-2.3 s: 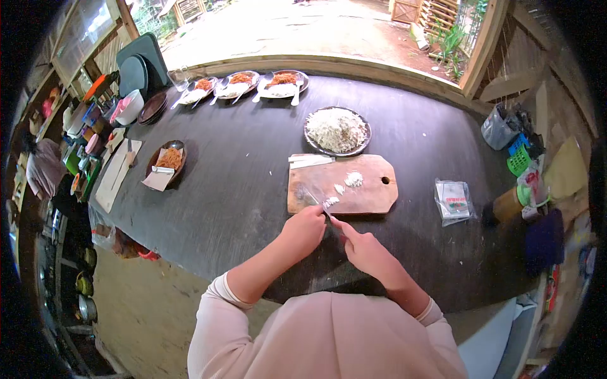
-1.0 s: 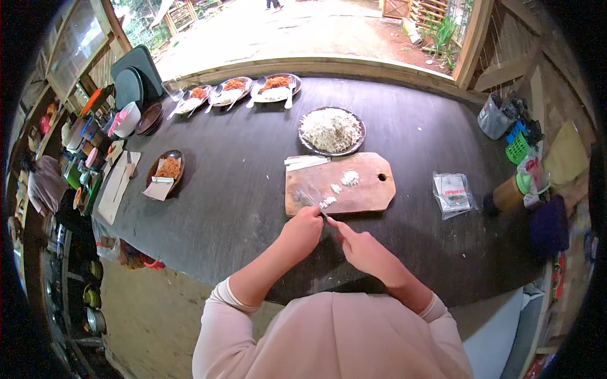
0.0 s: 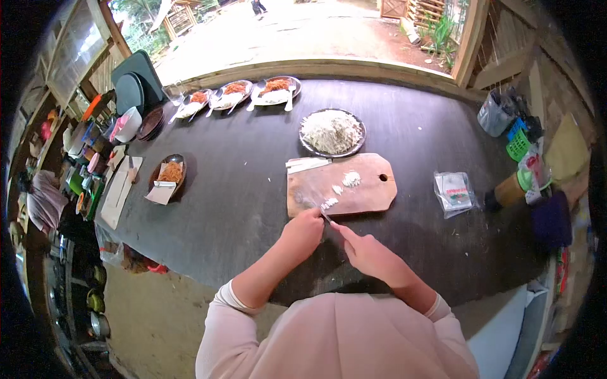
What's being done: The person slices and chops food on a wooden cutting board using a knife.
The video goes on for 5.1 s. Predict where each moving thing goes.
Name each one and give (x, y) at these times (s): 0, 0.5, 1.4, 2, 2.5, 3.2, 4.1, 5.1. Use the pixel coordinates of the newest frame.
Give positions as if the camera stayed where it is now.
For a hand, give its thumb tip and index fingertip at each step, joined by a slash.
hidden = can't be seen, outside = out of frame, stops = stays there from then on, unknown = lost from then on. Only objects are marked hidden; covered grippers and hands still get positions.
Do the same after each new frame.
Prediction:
green-handled kitchen knife: (330, 222) (326, 219) (358, 220) (357, 223) (357, 217) (362, 216) (347, 222) (341, 214)
left hand: (321, 226)/(316, 228) (319, 230)/(314, 231) (324, 203)/(326, 195) (319, 208)/(322, 203) (328, 210)/(332, 204) (326, 212)/(332, 205) (326, 219)/(328, 211) (332, 220)/(328, 214)
right hand: (345, 241)/(335, 219) (342, 239)/(332, 217) (362, 230)/(358, 210) (364, 236)/(357, 214) (367, 231)/(361, 213) (365, 225)/(361, 205) (357, 238)/(350, 220) (352, 231)/(346, 214)

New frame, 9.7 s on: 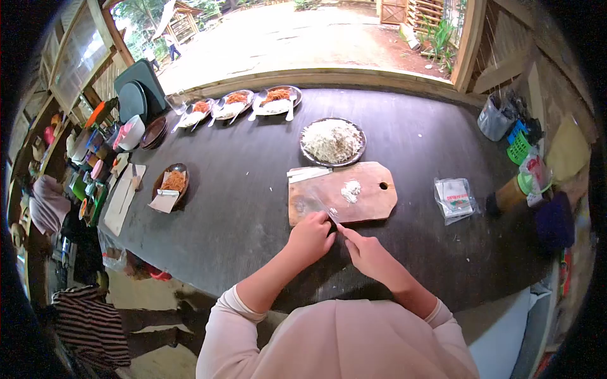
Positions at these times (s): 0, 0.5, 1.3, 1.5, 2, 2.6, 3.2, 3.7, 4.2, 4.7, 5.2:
green-handled kitchen knife: (337, 223) (334, 221) (335, 224) (334, 222) (334, 223) (334, 224) (333, 224) (352, 224) (359, 222) (361, 225) (350, 228)
left hand: (332, 234)/(327, 227) (332, 235)/(327, 227) (332, 235)/(327, 227) (332, 235)/(327, 228) (331, 236)/(325, 229) (331, 236)/(325, 230) (330, 236)/(326, 228) (321, 221)/(324, 217) (322, 217)/(324, 214) (327, 218)/(330, 213) (334, 227)/(330, 218)
right hand: (347, 238)/(339, 222) (347, 236)/(338, 220) (346, 240)/(338, 223) (344, 237)/(337, 220) (346, 238)/(337, 222) (345, 240)/(335, 223) (345, 242)/(336, 223) (359, 232)/(351, 217) (364, 230)/(358, 214) (366, 235)/(359, 218) (356, 240)/(350, 222)

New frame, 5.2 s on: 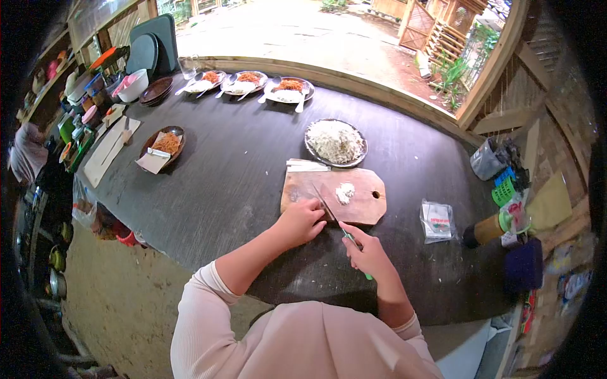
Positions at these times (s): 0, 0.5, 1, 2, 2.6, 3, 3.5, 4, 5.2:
green-handled kitchen knife: (340, 226) (338, 228) (335, 225) (332, 220) stops
left hand: (324, 223)/(321, 213) (324, 229)/(319, 216) (322, 233)/(318, 217) stops

